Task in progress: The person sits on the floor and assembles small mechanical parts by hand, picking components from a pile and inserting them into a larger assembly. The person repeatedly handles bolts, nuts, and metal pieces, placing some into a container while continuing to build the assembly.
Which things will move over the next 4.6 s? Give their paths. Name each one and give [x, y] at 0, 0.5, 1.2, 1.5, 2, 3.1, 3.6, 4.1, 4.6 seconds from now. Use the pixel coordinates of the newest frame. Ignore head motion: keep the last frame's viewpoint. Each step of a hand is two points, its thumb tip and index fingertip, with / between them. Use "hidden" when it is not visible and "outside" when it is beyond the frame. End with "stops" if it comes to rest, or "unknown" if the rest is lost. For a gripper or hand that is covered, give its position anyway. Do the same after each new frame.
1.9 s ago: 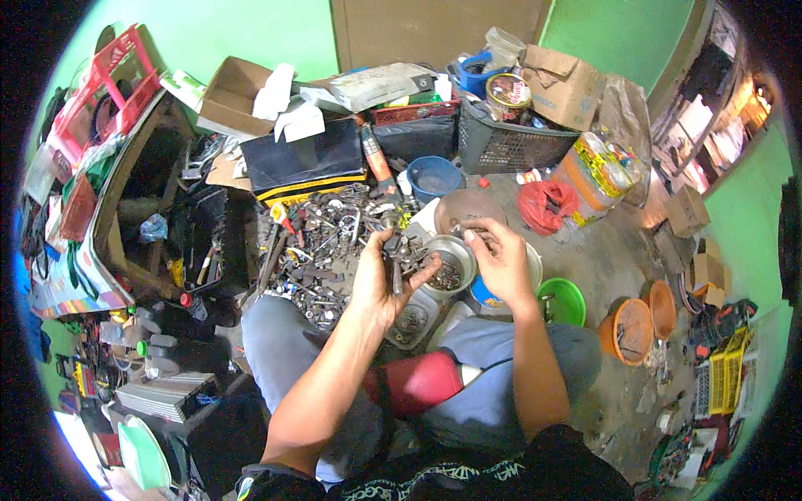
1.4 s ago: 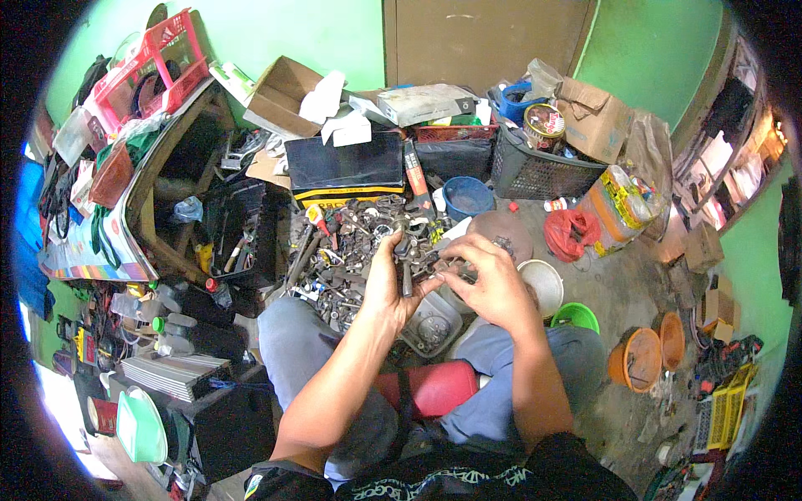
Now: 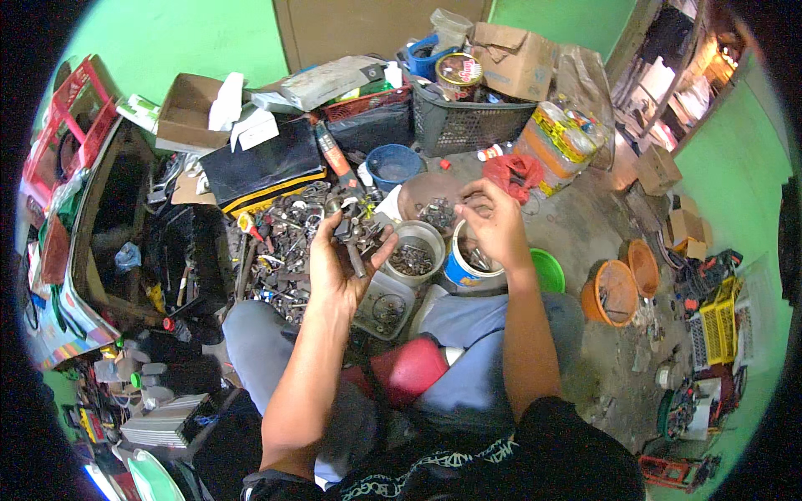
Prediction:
handful of bolts and metal parts: [358, 234] [381, 240] [395, 232] [393, 238] [403, 235] [363, 228] [373, 228] [377, 229] [385, 225]
left hand: [338, 212]/[361, 208] [361, 208]/[384, 218] [371, 204]/[396, 212] [377, 208]/[394, 213] [392, 209]/[403, 218] [343, 206]/[366, 208] [357, 210]/[375, 206] [369, 214]/[379, 209] [386, 221]/[384, 221]
right hand: [460, 212]/[463, 199] [477, 237]/[485, 235] [413, 251]/[412, 220] [417, 255]/[417, 233] [430, 245]/[437, 235] [433, 235]/[438, 232] [402, 237]/[395, 213] [398, 244]/[408, 228] [409, 252]/[415, 238]

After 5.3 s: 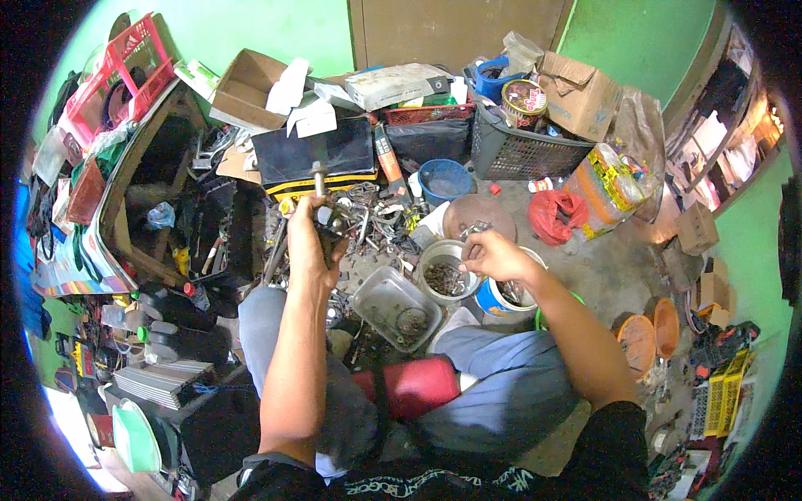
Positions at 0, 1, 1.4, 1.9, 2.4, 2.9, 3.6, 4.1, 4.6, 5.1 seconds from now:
handful of bolts and metal parts: [328, 217] [278, 223] [236, 249] [224, 261] [232, 253] [254, 250] [218, 263] [237, 262] [314, 263] [361, 264]
small thin screw: hidden hidden hidden hidden hidden hidden [308, 201] [325, 251] hidden hidden
left hand: [321, 195]/[330, 202] [266, 220]/[281, 212] [218, 232]/[240, 217] [199, 236]/[219, 233] [201, 236]/[231, 229] [222, 221]/[251, 227] [186, 237]/[208, 242] [206, 243]/[227, 242] [307, 239]/[314, 243] [354, 242]/[363, 243]
right hand: [462, 266]/[467, 259] [313, 237]/[299, 214] [258, 268]/[253, 242] [235, 280]/[239, 255] [240, 265]/[247, 252] [248, 256]/[261, 256] [299, 186]/[298, 198] [323, 261]/[322, 252] [423, 300]/[425, 293] [460, 270]/[464, 269]

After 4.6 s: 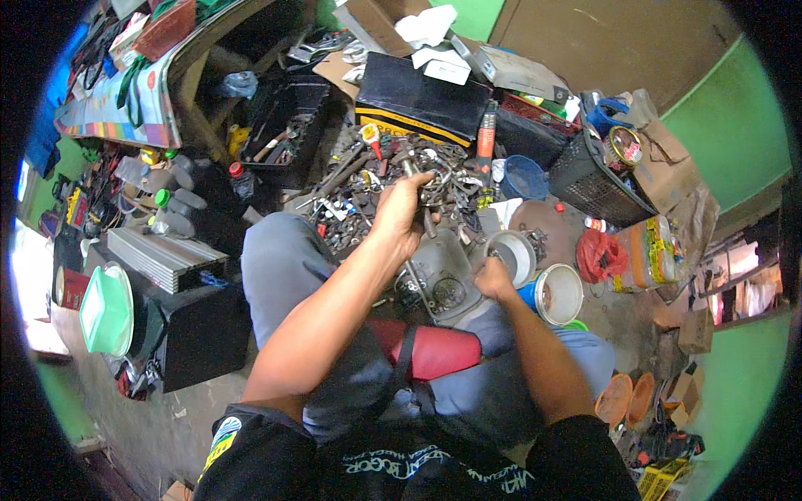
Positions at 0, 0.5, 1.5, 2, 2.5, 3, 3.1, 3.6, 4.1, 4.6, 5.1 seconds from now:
handful of bolts and metal parts: [420, 198] [472, 219] [435, 184] [413, 183] [396, 170] [397, 168] [397, 167] [393, 166] [379, 162] [342, 148] [349, 161]
short steel bolt: hidden hidden hidden hidden hidden hidden hidden [400, 203] [403, 208] [503, 198] [573, 201]
left hand: [426, 172]/[427, 178] [477, 196]/[481, 200] [405, 139]/[443, 174] [378, 133]/[418, 166] [349, 117]/[401, 158] [350, 132]/[391, 150] [350, 133]/[386, 148] [351, 134]/[384, 147] [333, 127]/[374, 138] [295, 131]/[337, 136] [307, 137]/[343, 144]
right hand: [470, 276]/[473, 270] [512, 264]/[515, 264] [444, 217]/[466, 204] [419, 200]/[449, 213] [446, 193]/[460, 206] [454, 193]/[448, 176] [451, 197]/[444, 179] [402, 215]/[401, 194] [410, 213]/[407, 194] [500, 228]/[506, 198] [581, 211]/[576, 196]

